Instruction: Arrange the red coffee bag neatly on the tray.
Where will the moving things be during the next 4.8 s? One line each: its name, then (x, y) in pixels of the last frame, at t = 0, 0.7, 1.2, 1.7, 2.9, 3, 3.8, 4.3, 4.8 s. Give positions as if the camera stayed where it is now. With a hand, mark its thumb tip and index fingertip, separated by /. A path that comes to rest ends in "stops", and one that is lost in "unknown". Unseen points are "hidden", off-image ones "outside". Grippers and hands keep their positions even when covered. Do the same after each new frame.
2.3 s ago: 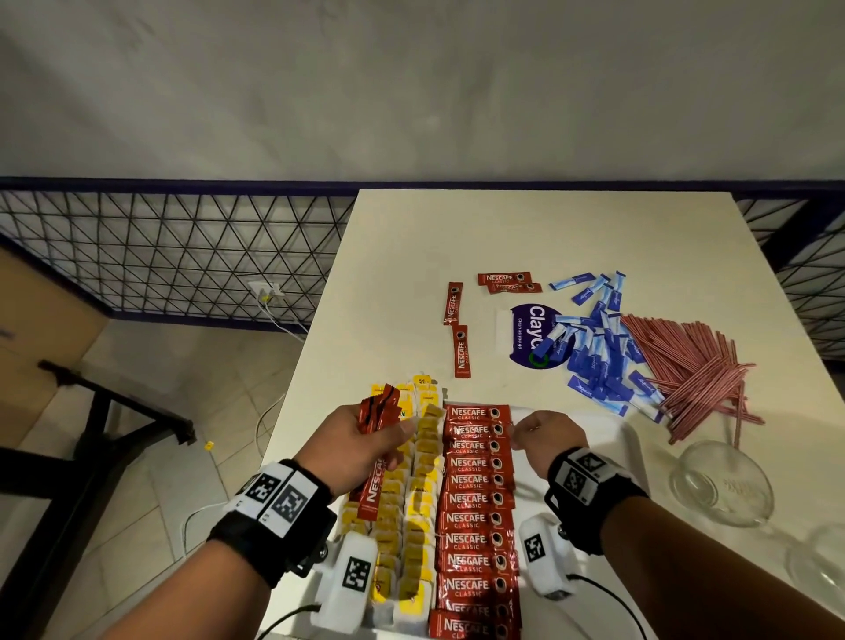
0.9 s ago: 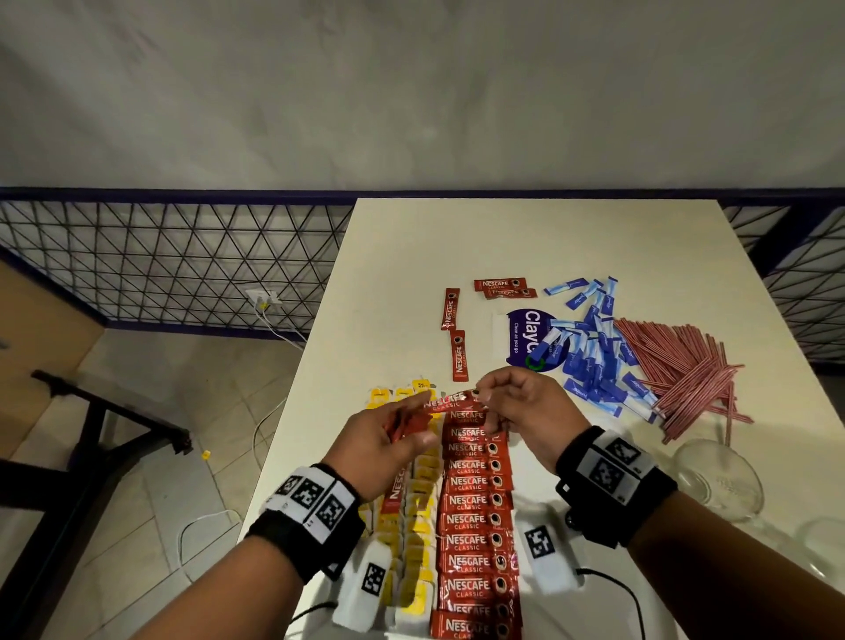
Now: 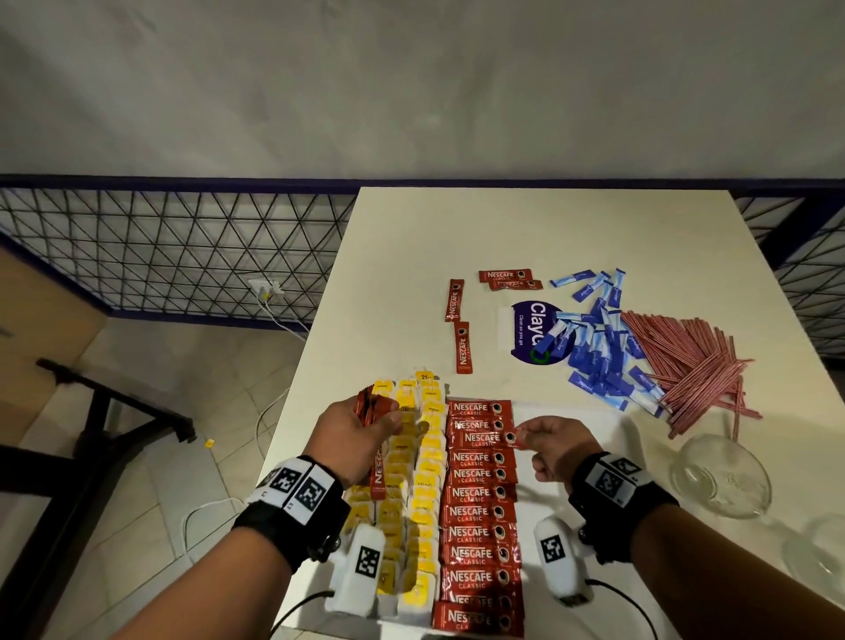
bunch of red Nescafe sachets: (376, 429) (376, 435) (400, 443) (419, 434) (397, 396) (394, 397) (376, 422) (380, 421) (421, 427)
red Nescafe sachet: hidden hidden hidden (438, 414) (467, 407) (479, 409) (482, 461) (482, 460) hidden
left hand: (395, 410)/(396, 414) (395, 412)/(395, 415) (436, 426)/(429, 437) (463, 434)/(454, 425) (437, 402)/(421, 394) (432, 403)/(414, 397) (413, 427)/(399, 417) (417, 425)/(403, 416) (465, 441)/(444, 450)
right hand: (520, 436)/(518, 439) (498, 432)/(513, 450) (464, 412)/(472, 420) (446, 401)/(450, 406) (496, 404)/(497, 408) (513, 414)/(513, 416) (512, 464)/(515, 472) (503, 455)/(520, 479) (457, 412)/(461, 417)

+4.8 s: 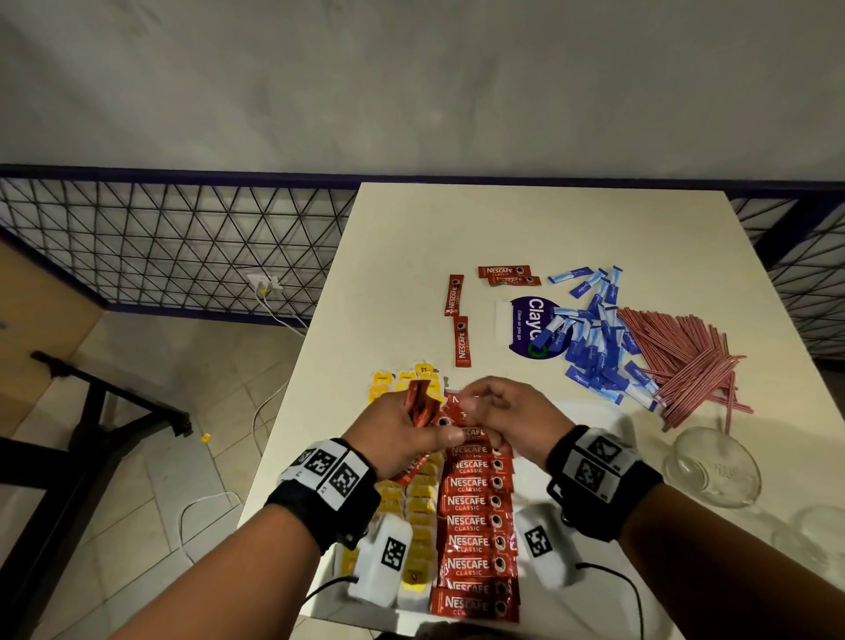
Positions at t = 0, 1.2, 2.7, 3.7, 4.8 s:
bunch of red Nescafe sachets: (421, 416) (373, 417) (400, 440) (389, 429) (357, 458)
red Nescafe sachet: (449, 414) (485, 471) hidden hidden (477, 468)
red Nescafe sachet: hidden hidden (413, 467) (479, 447) (478, 489)
left hand: (465, 430)/(444, 438) (410, 415)/(387, 442) (432, 433)/(431, 463) (433, 440)/(430, 435) (389, 466)/(384, 469)
right hand: (457, 401)/(461, 407) (521, 472)/(519, 473) (422, 433)/(430, 435) (512, 439)/(512, 444) (504, 488)/(513, 498)

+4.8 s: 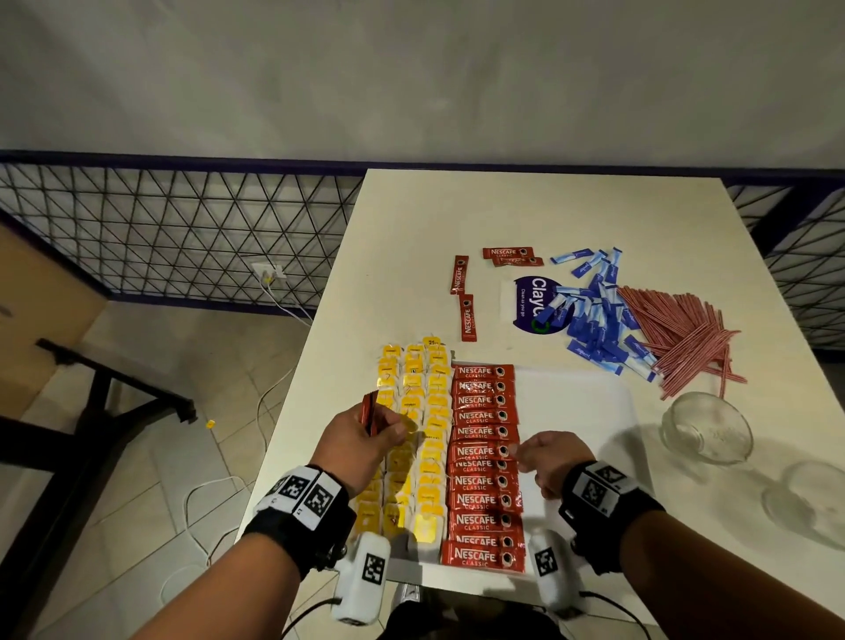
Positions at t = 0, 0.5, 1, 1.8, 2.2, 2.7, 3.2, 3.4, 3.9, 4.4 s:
bunch of red Nescafe sachets: (371, 417) (374, 425) (390, 426) (433, 404) (439, 408) (396, 425) (391, 428) (394, 429) (396, 432) (475, 435)
red Nescafe sachet: hidden hidden hidden (482, 421) (490, 428) (489, 469) (484, 465) (484, 465) (484, 464) hidden
left hand: (401, 425)/(397, 427) (403, 435)/(400, 435) (410, 460)/(410, 442) (460, 417)/(454, 428) (469, 420)/(458, 435) (414, 429)/(417, 442) (410, 432)/(413, 447) (414, 432)/(415, 446) (419, 436)/(416, 452) (476, 449)/(478, 403)
right hand: (510, 450)/(518, 460) (505, 440)/(518, 466) (514, 418)/(539, 452) (506, 410)/(501, 411) (508, 427)/(512, 426) (524, 478)/(520, 476) (508, 462)/(522, 479) (506, 460)/(521, 480) (501, 455)/(524, 482) (491, 429)/(493, 436)

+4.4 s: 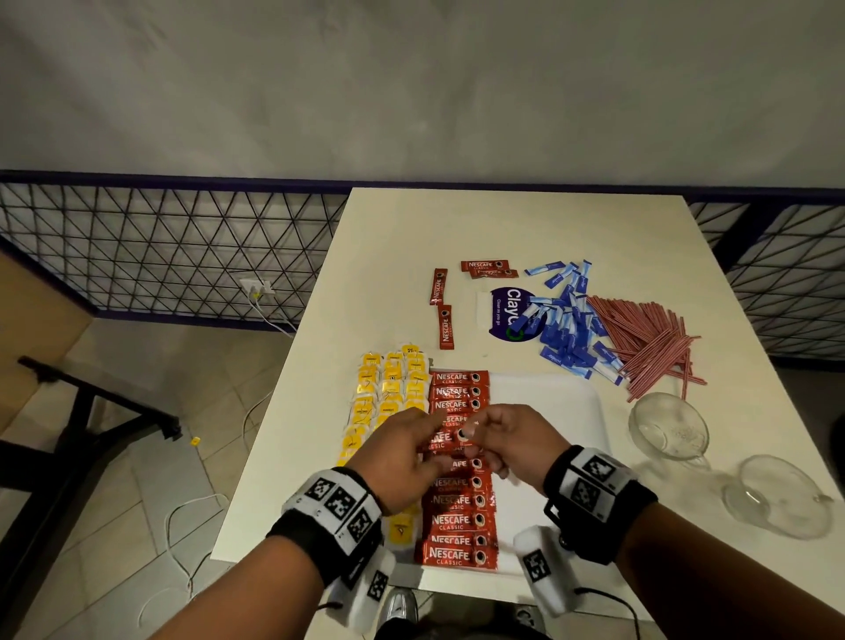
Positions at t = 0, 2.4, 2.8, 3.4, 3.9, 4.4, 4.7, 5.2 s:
red Nescafe sachet: (445, 327) hidden hidden hidden hidden hidden (444, 401) (403, 439)
red Nescafe sachet: (438, 286) (438, 286) (438, 286) hidden hidden hidden (440, 397) (405, 441)
red Nescafe sachet: (485, 265) (485, 265) (485, 265) (485, 265) (476, 296) (461, 348) (446, 402) (411, 436)
red Nescafe sachet: (494, 273) (494, 273) (494, 273) (494, 273) (486, 307) (473, 365) (459, 424) (462, 468)

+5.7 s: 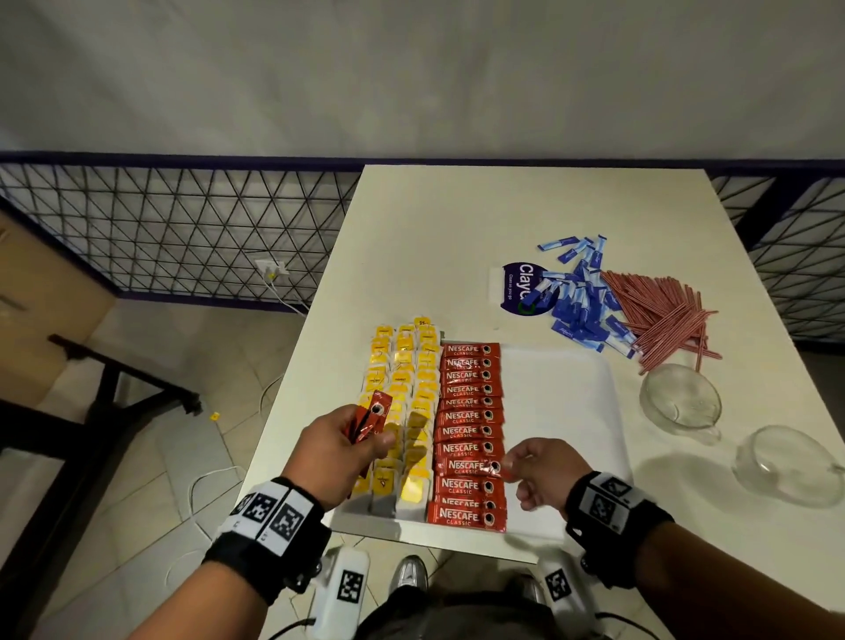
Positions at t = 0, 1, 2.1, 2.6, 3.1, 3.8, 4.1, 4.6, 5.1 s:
red Nescafe sachet: (366, 421) (379, 431) (417, 438) (389, 445) (391, 449) (433, 457) (459, 459) hidden hidden
red Nescafe sachet: (370, 418) (383, 429) (420, 439) (392, 444) (393, 450) (437, 458) (468, 459) (465, 461) (462, 441)
red Nescafe sachet: (375, 414) (389, 425) (471, 453) (474, 485) (472, 485) hidden hidden hidden hidden
left hand: (390, 433)/(380, 434) (402, 449)/(390, 447) (437, 449)/(432, 465) (405, 454)/(403, 473) (405, 455)/(408, 464) (452, 462)/(430, 469) (485, 479)/(462, 472) (463, 471)/(454, 477) (466, 455)/(463, 458)
right hand: (503, 465)/(507, 472) (498, 461)/(507, 473) (508, 453)/(507, 459) (514, 491)/(511, 496) (509, 491)/(511, 497) (489, 431)/(492, 461) (482, 449)/(485, 457) (489, 447)/(486, 456) (475, 433)/(480, 443)

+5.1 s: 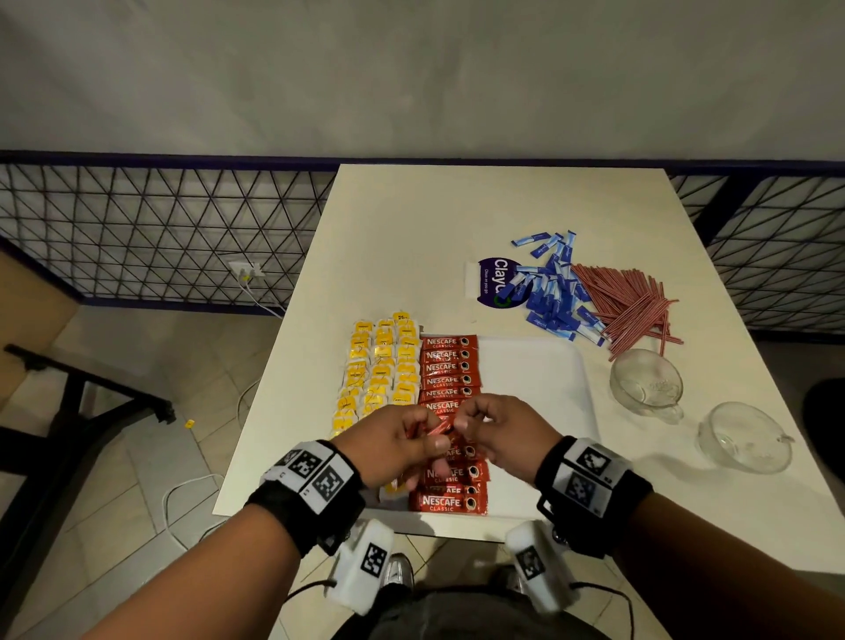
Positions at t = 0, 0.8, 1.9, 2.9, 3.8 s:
red Nescafe sachet: (442, 426) (452, 464) (453, 488) stops
left hand: (446, 440)/(444, 443) (431, 463)/(425, 463) (396, 448)/(391, 446) (435, 434)/(446, 400) (368, 420)/(371, 425)
right hand: (455, 419)/(459, 427) (482, 462)/(482, 460) (474, 487)/(490, 493) (455, 420)/(455, 428) (487, 437)/(483, 439)

